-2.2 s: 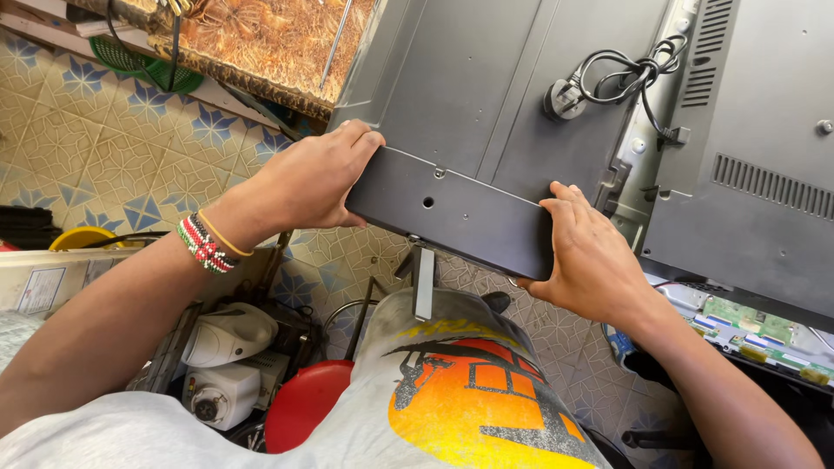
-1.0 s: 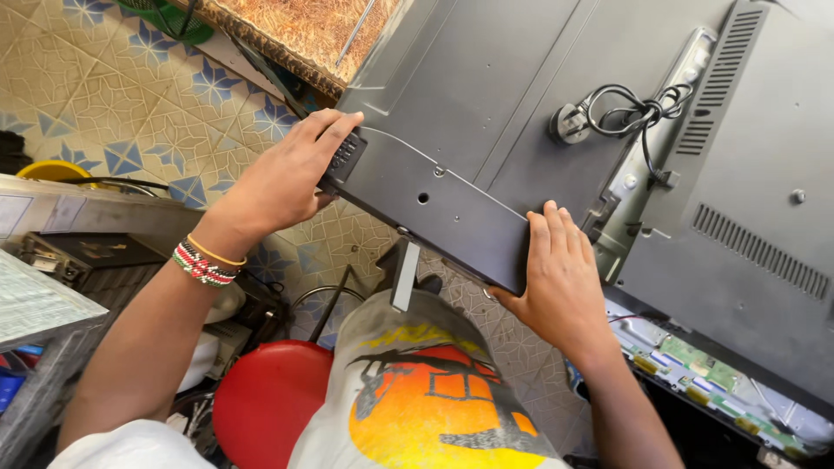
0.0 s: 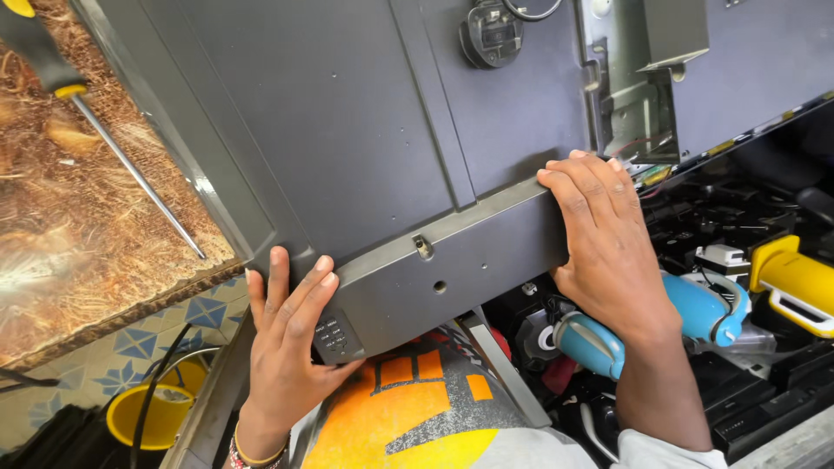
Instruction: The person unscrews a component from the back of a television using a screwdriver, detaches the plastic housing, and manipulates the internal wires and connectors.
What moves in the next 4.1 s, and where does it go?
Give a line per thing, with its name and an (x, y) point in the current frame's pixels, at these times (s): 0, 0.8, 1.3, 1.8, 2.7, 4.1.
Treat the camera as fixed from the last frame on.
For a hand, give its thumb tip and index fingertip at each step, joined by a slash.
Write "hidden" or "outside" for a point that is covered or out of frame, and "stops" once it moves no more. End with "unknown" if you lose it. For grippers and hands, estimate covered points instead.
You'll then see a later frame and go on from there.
yellow and grey screwdriver: (70, 91) (70, 91) (375, 280) outside (602, 431) (468, 255)
left hand: (376, 344)/(332, 289) (159, 222)/(50, 175) (227, 419)/(275, 397) (397, 401)/(385, 282) (414, 394)/(404, 272) (462, 399)/(486, 399)
right hand: (589, 259)/(546, 184) (568, 356)/(578, 279) outside/(440, 326) unknown

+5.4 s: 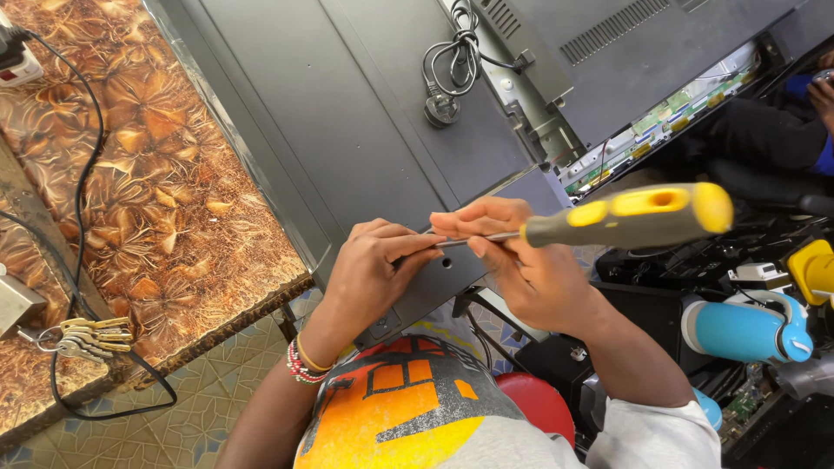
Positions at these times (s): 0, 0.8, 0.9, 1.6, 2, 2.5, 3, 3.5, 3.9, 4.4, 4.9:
yellow and grey screwdriver: (541, 232) (492, 266) (490, 268) (497, 276) (502, 279) (520, 276) (512, 285) (482, 298) (493, 285) (494, 275) (542, 273)
left hand: (439, 262)/(443, 248) (498, 298)/(532, 245) (500, 297)/(533, 244) (502, 299)/(500, 275) (439, 267)/(435, 236) (343, 263)/(348, 264) (354, 253)/(360, 253) (489, 298)/(472, 284) (491, 289)/(508, 271) (479, 286)/(486, 260) (438, 309)/(429, 262)
right hand: (480, 247)/(465, 226) (476, 293)/(497, 292) (475, 294)/(499, 292) (481, 300)/(480, 295) (476, 280)/(457, 265) (481, 273)/(464, 253) (469, 281)/(457, 259) (458, 326)/(445, 297) (470, 315)/(448, 296) (462, 289)/(450, 289) (483, 273)/(469, 272)

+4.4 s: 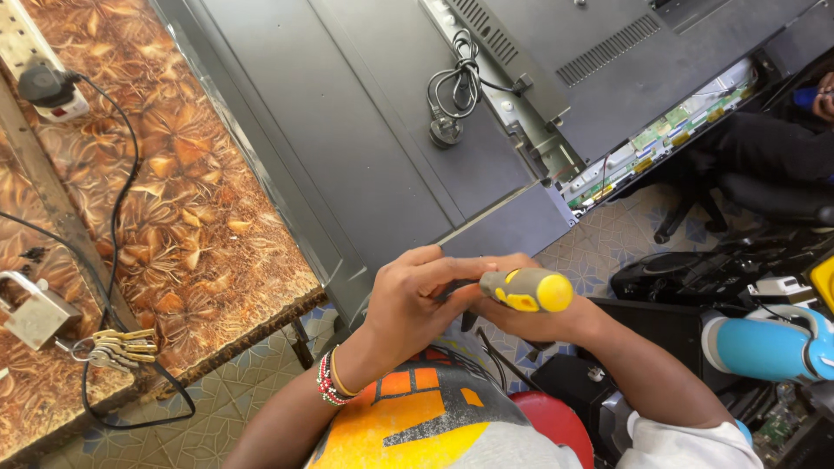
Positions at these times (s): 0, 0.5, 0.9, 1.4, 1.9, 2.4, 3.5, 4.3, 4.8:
yellow and grey screwdriver: (494, 283) (537, 279) (604, 373) (405, 351) (358, 380) (368, 367) (378, 367) (382, 363) (388, 360)
left hand: (479, 294)/(485, 268) (443, 318)/(433, 273) (377, 312)/(403, 305) (277, 322)/(306, 325) (307, 418)/(344, 350) (359, 398)/(357, 339) (314, 359)/(340, 344) (317, 357)/(346, 342) (327, 358)/(352, 350)
right hand: (464, 298)/(453, 298) (482, 280)/(469, 280) (502, 350)/(488, 345) (359, 354)/(357, 348) (366, 383)/(360, 364) (351, 382)/(337, 348) (340, 360)/(329, 347) (344, 360)/(334, 346) (350, 361)/(339, 346)

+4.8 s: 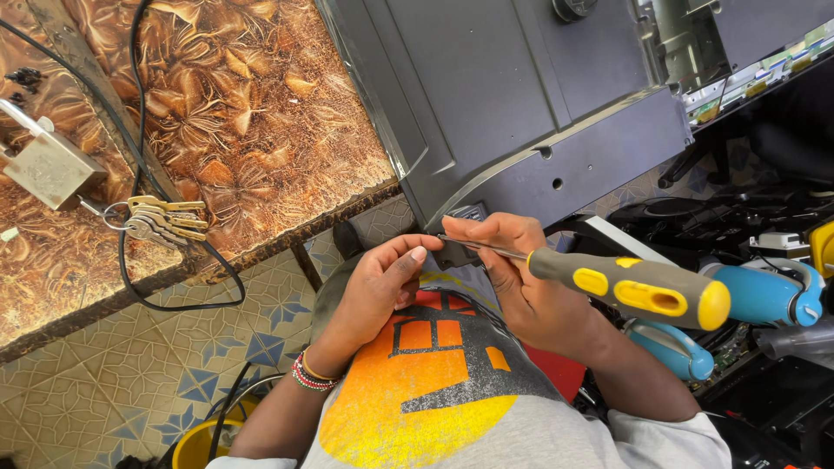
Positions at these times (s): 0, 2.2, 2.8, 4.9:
yellow and grey screwdriver: (540, 263) (492, 311) (528, 290) hidden
left hand: (420, 256)/(441, 250) (519, 337)/(477, 295) (406, 275)/(435, 267) (525, 137)/(528, 162)
right hand: (486, 260)/(474, 241) (470, 325)/(467, 295) (482, 286)/(467, 271) unknown

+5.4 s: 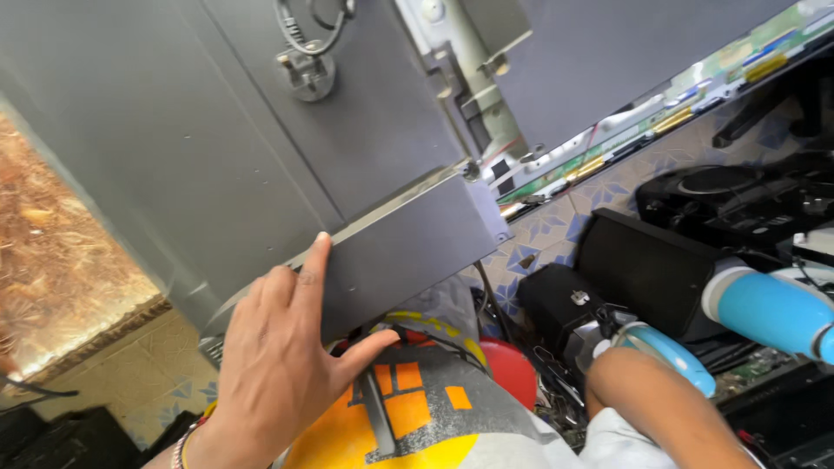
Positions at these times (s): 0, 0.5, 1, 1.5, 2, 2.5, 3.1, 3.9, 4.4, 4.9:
yellow and grey screwdriver: hidden hidden outside (807, 373) (432, 261) (233, 111) (235, 119) stops
black plastic TV speaker housing: (371, 267) (371, 267) (371, 267) (371, 267) (371, 267) (371, 267) (371, 267) (371, 267) (371, 267) (354, 277)
left hand: (394, 344)/(323, 249) (381, 344)/(319, 295) (385, 348)/(316, 302) (387, 343)/(315, 298) (318, 328)/(269, 278) outside outside outside (287, 408)/(191, 344) (277, 390)/(198, 356)

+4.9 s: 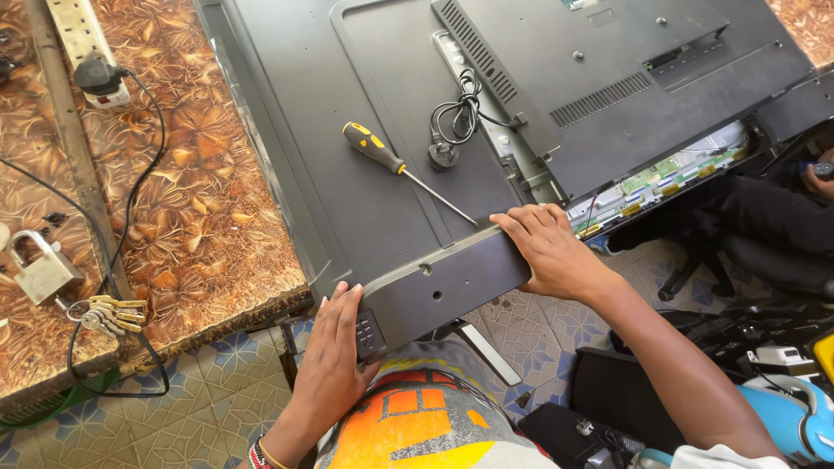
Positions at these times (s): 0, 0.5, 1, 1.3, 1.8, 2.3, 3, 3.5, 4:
left hand: (382, 369)/(360, 299) (380, 371)/(362, 300) (382, 374)/(363, 303) (363, 381)/(359, 302) (360, 381)/(356, 305) (373, 375)/(362, 298) (368, 383)/(358, 304) (373, 375)/(361, 299) (383, 365)/(360, 295)
right hand: (523, 291)/(497, 229) (522, 293)/(499, 236) (526, 293)/(502, 215) (531, 285)/(507, 235) (533, 287)/(507, 236) (532, 288)/(510, 233) (534, 282)/(512, 236) (535, 329)/(529, 290) (471, 322)/(441, 321)

